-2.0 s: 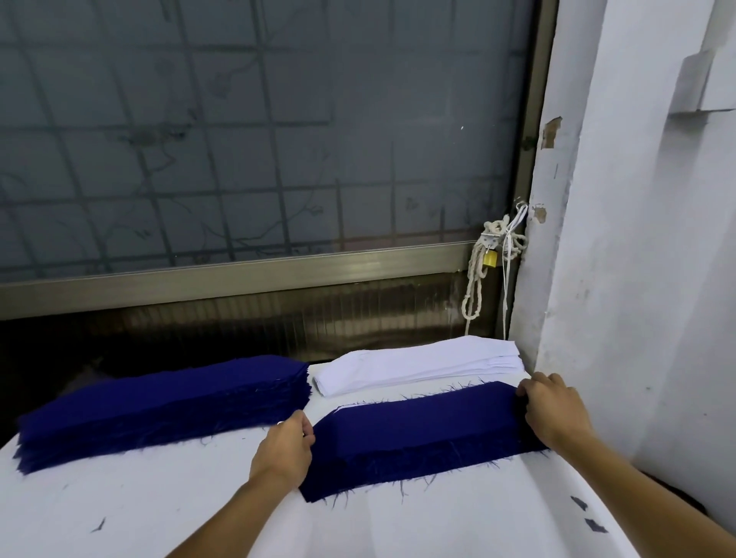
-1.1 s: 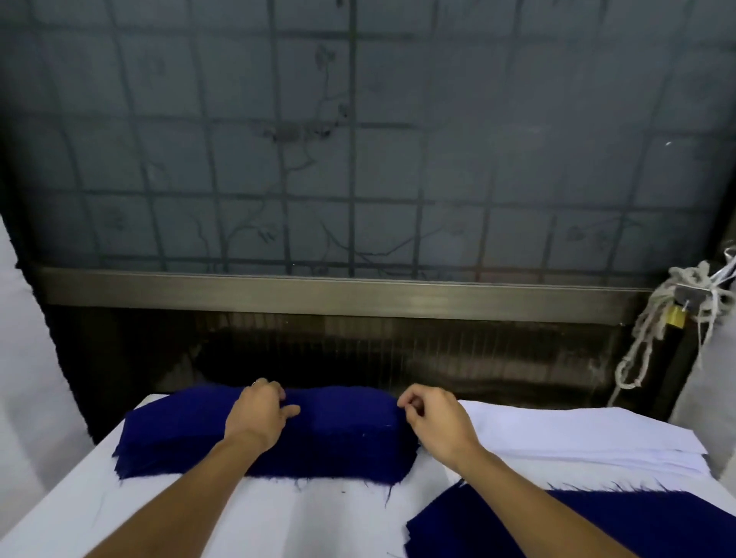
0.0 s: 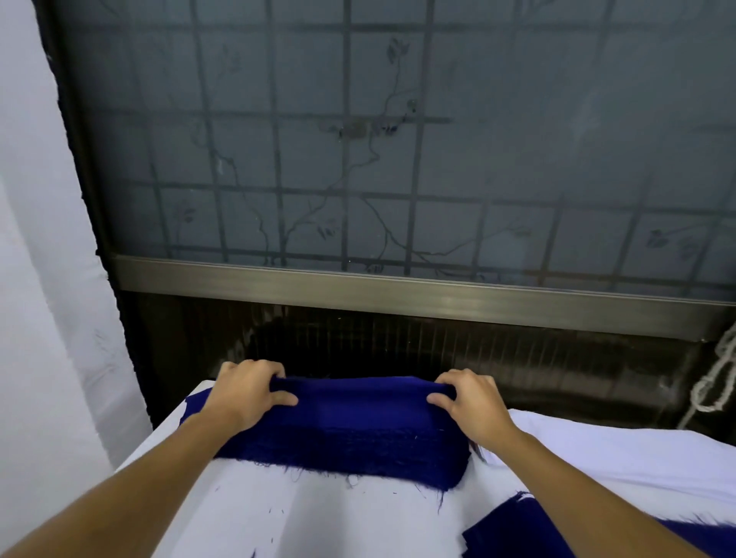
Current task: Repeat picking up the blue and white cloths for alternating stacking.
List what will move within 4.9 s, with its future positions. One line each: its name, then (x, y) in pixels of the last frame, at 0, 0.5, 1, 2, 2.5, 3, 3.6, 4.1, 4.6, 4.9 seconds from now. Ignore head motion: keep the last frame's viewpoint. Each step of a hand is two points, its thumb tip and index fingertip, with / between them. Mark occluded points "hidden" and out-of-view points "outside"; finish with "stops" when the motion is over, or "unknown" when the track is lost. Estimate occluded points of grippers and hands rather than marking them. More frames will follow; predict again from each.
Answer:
blue cloth piece: (345, 403) (388, 422) outside outside outside stops
white cloth piece: (621, 452) (621, 452) (621, 452) (621, 452) (621, 452) (621, 452) (639, 447) stops
left hand: (293, 390)/(284, 386) (255, 372)/(270, 386) (289, 516)/outside outside (370, 514)/(357, 503) (520, 442)/(503, 431) (520, 422)/(515, 423) (553, 440)/(530, 430) (536, 422)/(534, 407) (543, 412)/(544, 402)
right hand: (430, 391)/(428, 387) (519, 408)/(506, 405) outside outside outside (594, 457)/(592, 455) (549, 429)/(544, 425) (540, 446)/(562, 450) (543, 435)/(550, 436) (548, 433)/(556, 432)

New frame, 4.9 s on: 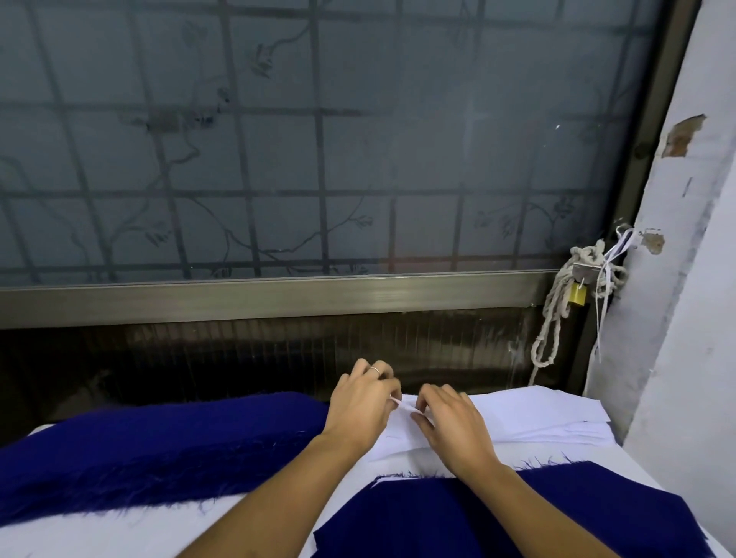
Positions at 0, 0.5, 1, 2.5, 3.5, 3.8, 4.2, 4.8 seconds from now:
white cloth piece: (489, 408) (443, 399) (400, 407) outside outside outside outside outside
left hand: (398, 393)/(401, 384) (337, 362)/(343, 371) (243, 344)/(255, 353) outside outside outside (208, 528)/(212, 517) (410, 410)/(402, 396)
right hand: (410, 413)/(415, 410) (452, 404)/(462, 411) (443, 425)/(437, 421) outside outside outside (525, 539)/(499, 557) (474, 406)/(489, 395)

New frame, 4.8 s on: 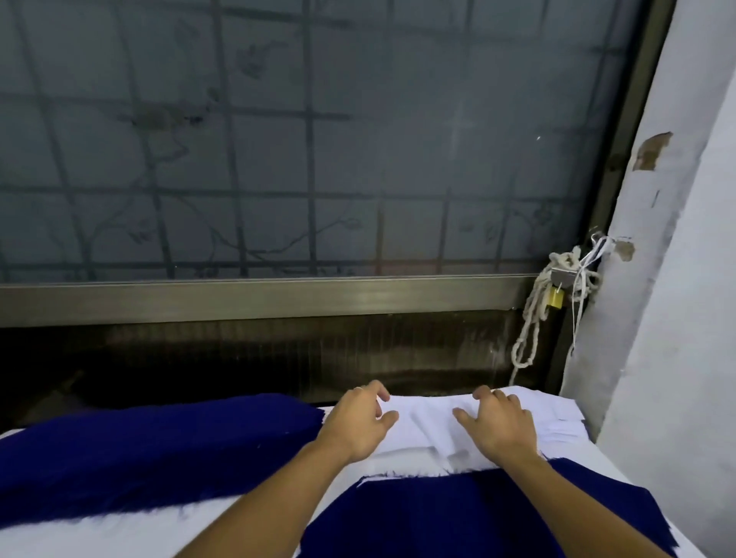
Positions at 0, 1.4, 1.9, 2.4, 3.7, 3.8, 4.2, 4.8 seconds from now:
white cloth piece: (449, 418) (322, 442) (286, 516) outside outside outside outside outside
left hand: (396, 409)/(389, 396) (353, 394)/(320, 415) (219, 522)/(176, 523) outside outside outside outside outside
right hand: (458, 405)/(472, 394) (351, 408)/(344, 422) (392, 441)/(376, 447) (443, 539)/(426, 528) outside outside outside outside

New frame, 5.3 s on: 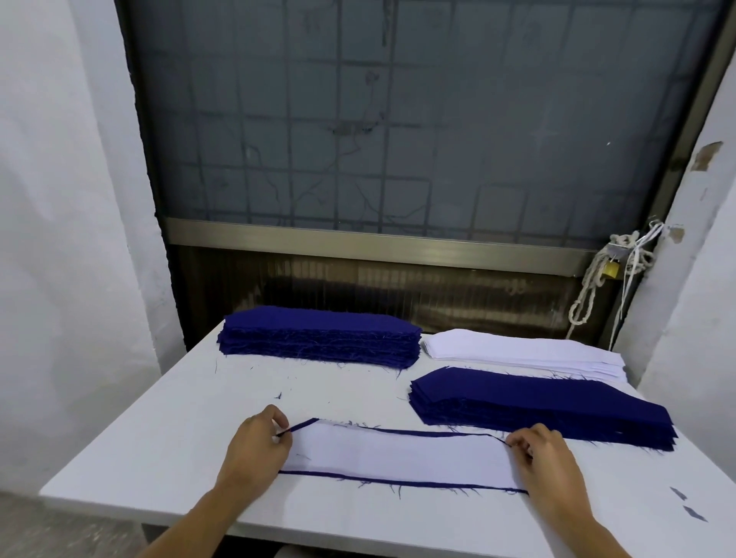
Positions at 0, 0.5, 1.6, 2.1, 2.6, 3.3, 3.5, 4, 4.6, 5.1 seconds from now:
white cloth piece: (398, 456) (381, 412) (381, 412) (381, 412) (381, 412) (381, 412) (381, 412) (381, 412) hidden hidden
blue cloth piece: (321, 321) (321, 321) (321, 321) (340, 299) (343, 292) (389, 325) (398, 345) (406, 426) (404, 456) (400, 456)
left hand: (282, 433)/(284, 430) (308, 336)/(304, 330) (318, 317)/(317, 317) (338, 316)/(337, 306) (331, 295)/(326, 295) (300, 310)/(308, 314) (295, 328)/(303, 337) (283, 395)/(292, 401) (278, 427)/(286, 431) (282, 428)/(285, 416)
right hand: (517, 449)/(508, 447) (453, 358)/(445, 354) (378, 318)/(382, 304) (361, 303)/(358, 304) (385, 292)/(384, 291) (480, 325)/(485, 319) (487, 340)/(481, 345) (502, 416)/(496, 421) (509, 437)/(510, 435) (496, 443)/(503, 436)

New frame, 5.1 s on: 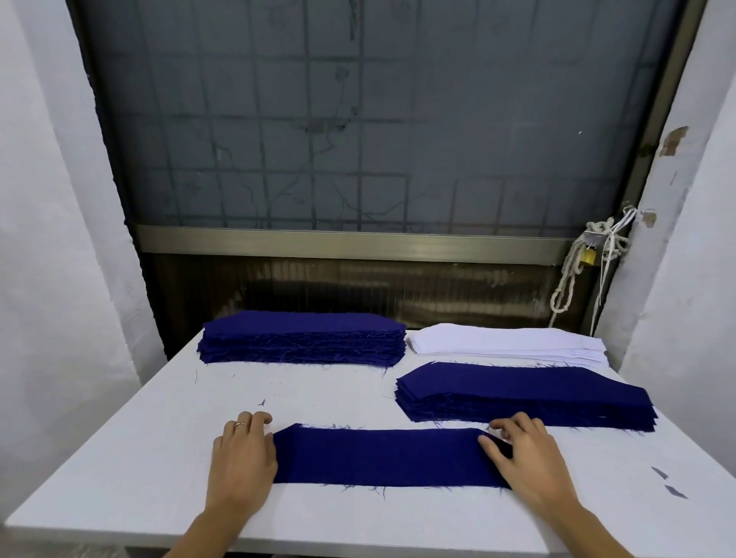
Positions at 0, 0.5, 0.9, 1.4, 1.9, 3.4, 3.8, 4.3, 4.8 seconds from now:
blue cloth piece: (385, 457) (386, 457) (396, 452) (489, 363) (514, 379) stops
blue cloth piece: (304, 323) (304, 323) (304, 323) (304, 323) (304, 323) (304, 323) (304, 323) (323, 316) (324, 310)
left hand: (265, 435)/(269, 423) (280, 427)/(270, 448) (294, 423)/(280, 437) (378, 342)/(394, 339) (408, 364)/(424, 368) (309, 322)/(306, 324) (307, 322)/(306, 323) (318, 319)/(318, 310) (313, 317)/(305, 314)
right hand: (482, 435)/(490, 428) (480, 442)/(497, 443) (508, 435)/(509, 428) (615, 365)/(592, 347) (631, 387)/(609, 381) (362, 314)/(364, 307) (347, 317)/(349, 304) (343, 318)/(339, 300) (345, 303)/(345, 300)

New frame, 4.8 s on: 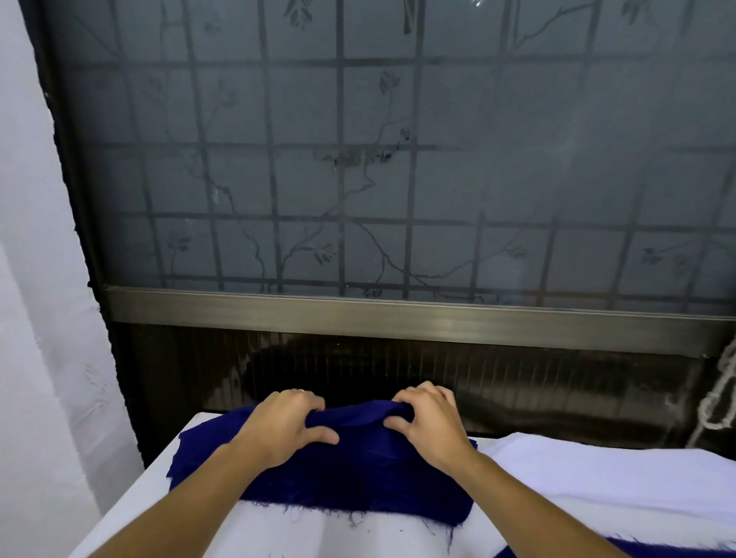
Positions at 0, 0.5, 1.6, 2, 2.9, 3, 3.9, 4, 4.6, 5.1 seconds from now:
blue cloth piece: (354, 428) (367, 436) outside outside outside outside hidden hidden hidden hidden
left hand: (338, 437)/(325, 428) (284, 414)/(287, 409) outside outside (408, 507)/(402, 508) (451, 476)/(447, 480) (524, 445)/(510, 444) (524, 442)/(510, 444) (520, 445)/(521, 431) (523, 440)/(528, 427)
right hand: (385, 411)/(385, 404) (459, 414)/(457, 416) outside outside outside (677, 525)/(672, 527) (571, 463)/(583, 463) (571, 463)/(583, 463) (574, 462)/(574, 445) (560, 435)/(556, 418)

